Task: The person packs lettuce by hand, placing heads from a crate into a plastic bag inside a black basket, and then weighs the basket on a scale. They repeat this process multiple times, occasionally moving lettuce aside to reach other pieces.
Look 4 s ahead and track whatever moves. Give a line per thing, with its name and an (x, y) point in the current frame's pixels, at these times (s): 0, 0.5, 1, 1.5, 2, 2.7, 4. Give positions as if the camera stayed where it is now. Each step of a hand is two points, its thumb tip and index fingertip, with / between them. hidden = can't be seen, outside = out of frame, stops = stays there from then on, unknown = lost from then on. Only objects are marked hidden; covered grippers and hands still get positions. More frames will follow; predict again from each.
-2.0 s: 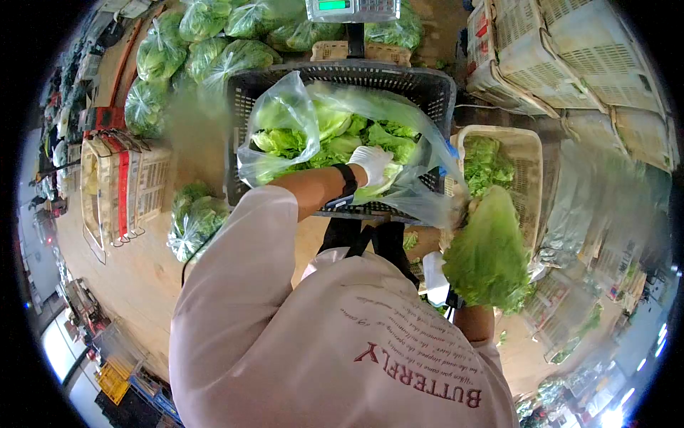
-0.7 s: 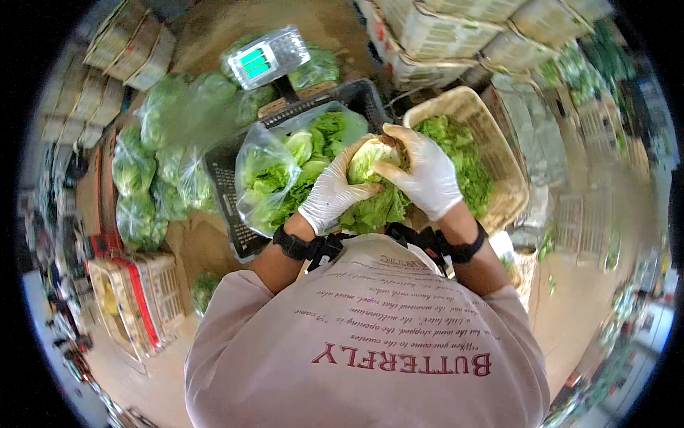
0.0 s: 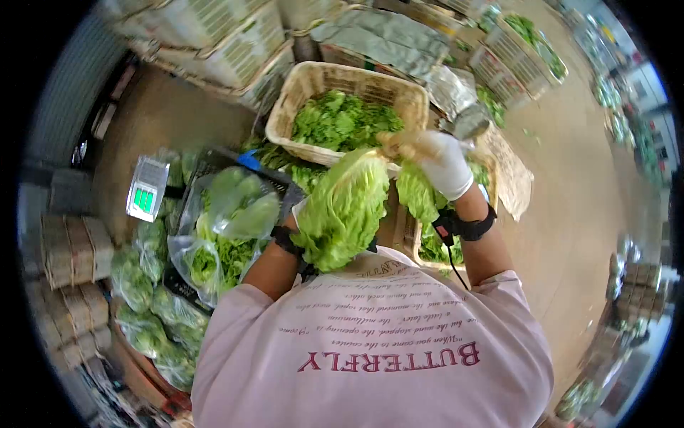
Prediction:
pale green lettuce head: (342, 209) (513, 214) (426, 202) (182, 277) (196, 221) (209, 168) hidden
clear plastic bag of lettuce: (224, 230) (224, 230) (224, 230) (226, 229) (206, 238) (213, 212) (219, 211)
loose outer lettuce leaves: (419, 193) (489, 238) (450, 227) hidden hidden hidden hidden
left hand: (346, 183)/(371, 176) (468, 214)/(464, 177) (359, 186)/(385, 185) (194, 284)/(198, 273) (222, 195)/(217, 187) (237, 186)/(225, 173) (299, 105)/(301, 106)
right hand: (403, 146)/(393, 136) (493, 194)/(487, 188) (459, 219)/(466, 209) (238, 249)/(231, 224) (191, 200)/(193, 204) (208, 195)/(204, 195) (391, 111)/(401, 114)

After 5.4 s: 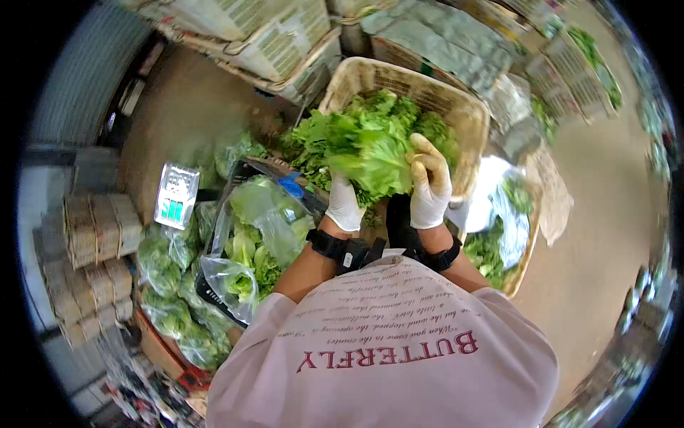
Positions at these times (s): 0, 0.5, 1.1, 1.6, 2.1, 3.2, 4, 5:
leafy green lettuce head: (361, 150) (472, 227) (515, 263) (513, 264) (512, 270) (530, 286) (537, 294) (373, 295)
large lettuce leaf: hidden (569, 274) (522, 329) hidden hidden hidden hidden hidden
left hand: (347, 159)/(360, 152) (455, 221)/(477, 225) (513, 250)/(511, 259) (492, 247)/(494, 242) (500, 256)/(505, 254) (531, 301)/(545, 297) (491, 289)/(482, 278) (343, 313)/(337, 296)
right hand: (407, 168)/(412, 155) (544, 281)/(543, 266) (518, 304)/(540, 288) (534, 296)/(543, 277) (562, 299)/(561, 287) (528, 302)/(554, 284) (538, 318)/(530, 308) (412, 275)/(400, 263)

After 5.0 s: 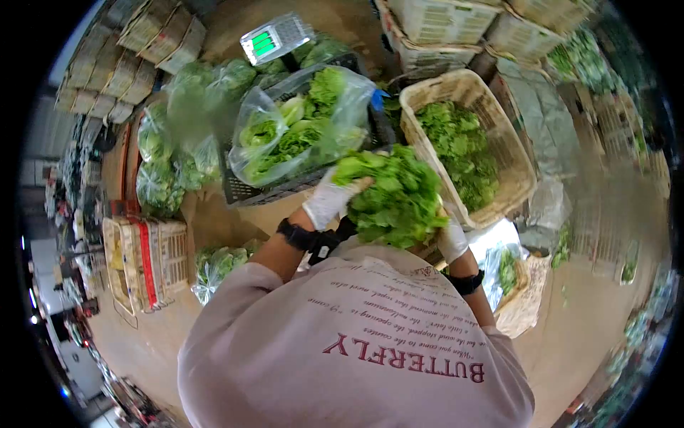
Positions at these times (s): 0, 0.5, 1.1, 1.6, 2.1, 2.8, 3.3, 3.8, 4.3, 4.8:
leafy green lettuce head: (393, 198) (273, 124) (335, 117) (327, 134) (301, 137) (301, 137) (301, 137) (301, 137) (301, 137) hidden
clear plastic bag of lettuce: (299, 126) (287, 109) (275, 96) (262, 91) (278, 123) (265, 121) (254, 104) (279, 122) (302, 106) (302, 106)
left hand: (367, 183)/(371, 169) (241, 125)/(243, 121) (303, 103)/(301, 109) (345, 129)/(350, 113) (266, 139)/(250, 128) (183, 117)/(205, 123) (133, 116)/(157, 99) (175, 139)/(186, 138) (228, 45)/(226, 42) (453, 90)/(452, 84)
right hand: (437, 205)/(429, 195) (343, 85)/(347, 82) (338, 69)/(333, 74) (291, 68)/(292, 77) (307, 53)/(299, 58) (321, 42)/(312, 54) outside/(320, 8) (329, 61)/(333, 62) (447, 172)/(451, 169) (488, 176)/(486, 178)

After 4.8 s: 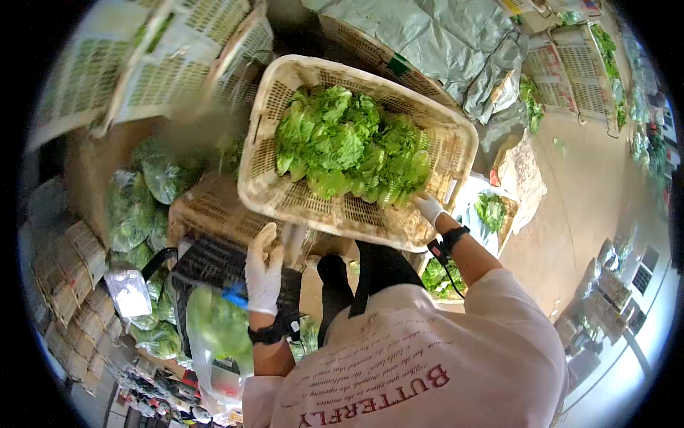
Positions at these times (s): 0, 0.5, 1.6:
small lettuce head: (415, 166) (398, 124) (343, 170)
left hand: (278, 251)/(268, 230) (300, 199)/(278, 183) (336, 184)/(315, 175)
right hand: (409, 198)/(409, 192) (391, 126)/(414, 131) (398, 147)/(405, 147)

